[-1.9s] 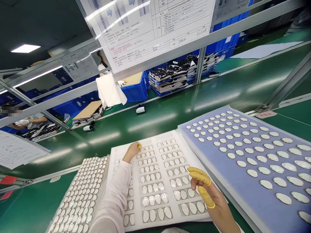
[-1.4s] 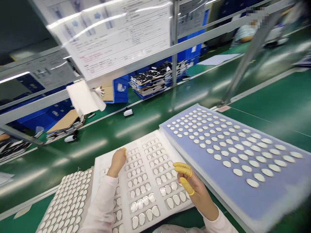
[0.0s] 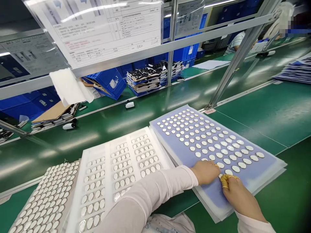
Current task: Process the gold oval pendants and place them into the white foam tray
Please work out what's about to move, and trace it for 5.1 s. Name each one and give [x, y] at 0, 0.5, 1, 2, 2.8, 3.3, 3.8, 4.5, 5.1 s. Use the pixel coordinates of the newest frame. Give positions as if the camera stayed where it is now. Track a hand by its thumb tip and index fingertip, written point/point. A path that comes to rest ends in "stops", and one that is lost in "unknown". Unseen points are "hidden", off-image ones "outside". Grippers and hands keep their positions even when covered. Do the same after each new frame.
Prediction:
gold oval pendant: [217, 168] [175, 186] [103, 206] [101, 192] [109, 183] [95, 186] [97, 186] [99, 183] [96, 183]
gold oval pendant: [221, 176] [188, 185] [113, 205] [116, 192] [112, 183] [115, 185] [113, 185] [120, 181] [118, 201]
left hand: [215, 173]/[217, 177] [173, 195]/[171, 194] [114, 218]/[111, 214] [118, 197]/[114, 186] [120, 189]/[120, 181] [105, 190]/[115, 184] [105, 189]/[116, 185] [109, 186]/[121, 178] [109, 191]/[119, 184]
right hand: [223, 177]/[224, 183] [194, 192]/[192, 193] [126, 203]/[124, 218] [123, 189]/[124, 190] [121, 188]/[116, 179] [124, 193]/[120, 184] [124, 194]/[119, 182] [129, 190]/[124, 178] [124, 217]/[119, 196]

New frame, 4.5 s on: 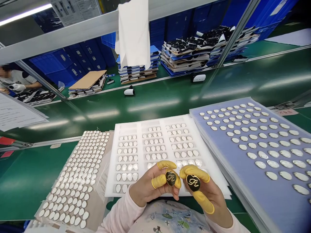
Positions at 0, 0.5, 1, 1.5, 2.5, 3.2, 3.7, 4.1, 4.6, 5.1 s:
gold oval pendant: [171, 178] [171, 179] [168, 178] [168, 174] [147, 129] stops
gold oval pendant: [193, 183] [188, 204] [185, 198] [183, 208] hidden [203, 193] [219, 200] [214, 196] [212, 194] [205, 185]
left hand: [166, 177]/[174, 170] [169, 185]/[173, 177] [164, 180]/[170, 174] [163, 176]/[172, 171] [149, 130]/[146, 127] [202, 192]/[188, 191] [198, 186]/[194, 195] [199, 186]/[193, 187] [200, 184]/[191, 186] [191, 175]/[184, 180]
right hand: [194, 191]/[186, 175] [185, 217]/[177, 192] [178, 203]/[173, 192] [182, 220]/[169, 199] unknown

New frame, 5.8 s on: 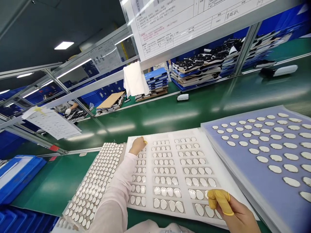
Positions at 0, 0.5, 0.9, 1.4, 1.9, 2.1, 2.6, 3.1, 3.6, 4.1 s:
gold oval pendant: [146, 142] [146, 143] [146, 145] [148, 149] stops
gold oval pendant: [275, 169] [275, 169] [275, 169] [275, 169] outside outside hidden hidden [224, 193] [228, 194]
gold oval pendant: [292, 182] [292, 182] [292, 182] [292, 182] hidden hidden hidden [236, 208] [217, 202] [217, 205]
left hand: [147, 143]/[145, 141] [146, 145]/[144, 142] [147, 143]/[146, 142] [260, 184]/[264, 190] [310, 202]/outside outside [244, 203]/[247, 201] [227, 210]/[214, 206] [219, 222]/[206, 208] [213, 214]/[217, 199]
right hand: [214, 192]/[209, 200] [213, 195]/[209, 206] [247, 205]/[239, 210] outside outside outside [310, 224]/[309, 225] [224, 208]/[220, 209] [217, 207]/[214, 213] [222, 217]/[206, 201]

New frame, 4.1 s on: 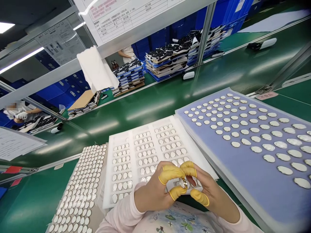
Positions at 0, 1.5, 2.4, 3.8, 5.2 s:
gold oval pendant: [183, 184] [173, 183] [164, 171] hidden hidden
gold oval pendant: [186, 184] [190, 188] [184, 180] [174, 183] [122, 139]
left hand: [185, 190]/[187, 177] [168, 186]/[174, 178] [162, 171]/[163, 165] [182, 190]/[170, 184] [124, 142]/[121, 139]
right hand: [192, 190]/[180, 180] [193, 199]/[183, 185] [184, 185]/[179, 174] [174, 190]/[172, 181] [192, 181]/[184, 173]

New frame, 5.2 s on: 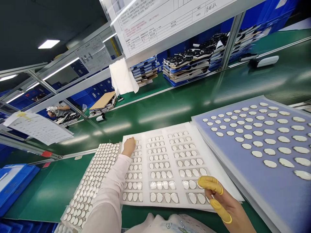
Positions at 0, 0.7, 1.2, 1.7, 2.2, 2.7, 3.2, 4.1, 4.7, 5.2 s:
gold oval pendant: [257, 153] [257, 153] [257, 153] [267, 155] [255, 176] [219, 195] [208, 197] [204, 190] [199, 193] [196, 190]
gold oval pendant: [270, 163] [270, 163] [270, 163] [272, 164] [274, 176] [220, 195] [210, 198] [208, 191] [220, 202] [216, 198]
left hand: [136, 143]/[134, 141] [138, 142]/[136, 140] [218, 150]/[220, 156] [259, 158]/[262, 159] [257, 179]/[252, 178] [224, 204]/[215, 199] [214, 211]/[203, 189] [207, 197]/[203, 184] [194, 192]/[200, 187] [194, 189]/[199, 186]
right hand: [209, 195]/[200, 185] [216, 193]/[208, 191] [277, 168]/[272, 167] [274, 168]/[270, 169] [275, 181]/[268, 178] [227, 200]/[219, 205] [220, 201]/[214, 204] [208, 200]/[202, 183] [225, 215]/[211, 195] [221, 208]/[208, 189]

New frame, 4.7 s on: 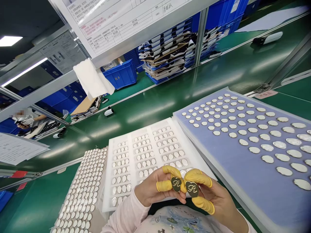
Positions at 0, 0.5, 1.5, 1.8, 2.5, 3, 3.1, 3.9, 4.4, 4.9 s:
gold oval pendant: [176, 184] [174, 182] [115, 145] hidden hidden hidden hidden hidden hidden hidden
gold oval pendant: [192, 189] [189, 186] [190, 181] [189, 183] [192, 189] [175, 176] [146, 153] [117, 139] [117, 140] hidden
left hand: [171, 185]/[177, 178] [171, 182]/[177, 177] [118, 146]/[115, 144] [119, 144]/[118, 143] [195, 188]/[183, 186] [171, 169]/[167, 171] [147, 152]/[145, 155] [120, 141]/[117, 138] [119, 142]/[117, 140] [131, 135]/[128, 133]
right hand: [196, 200]/[186, 184] [194, 193]/[183, 179] [193, 185]/[187, 172] [189, 189]/[185, 176] [193, 194]/[187, 180] [186, 185]/[182, 173] [190, 181]/[185, 171] [191, 176]/[187, 167] [191, 174]/[186, 167] [217, 155]/[213, 151]

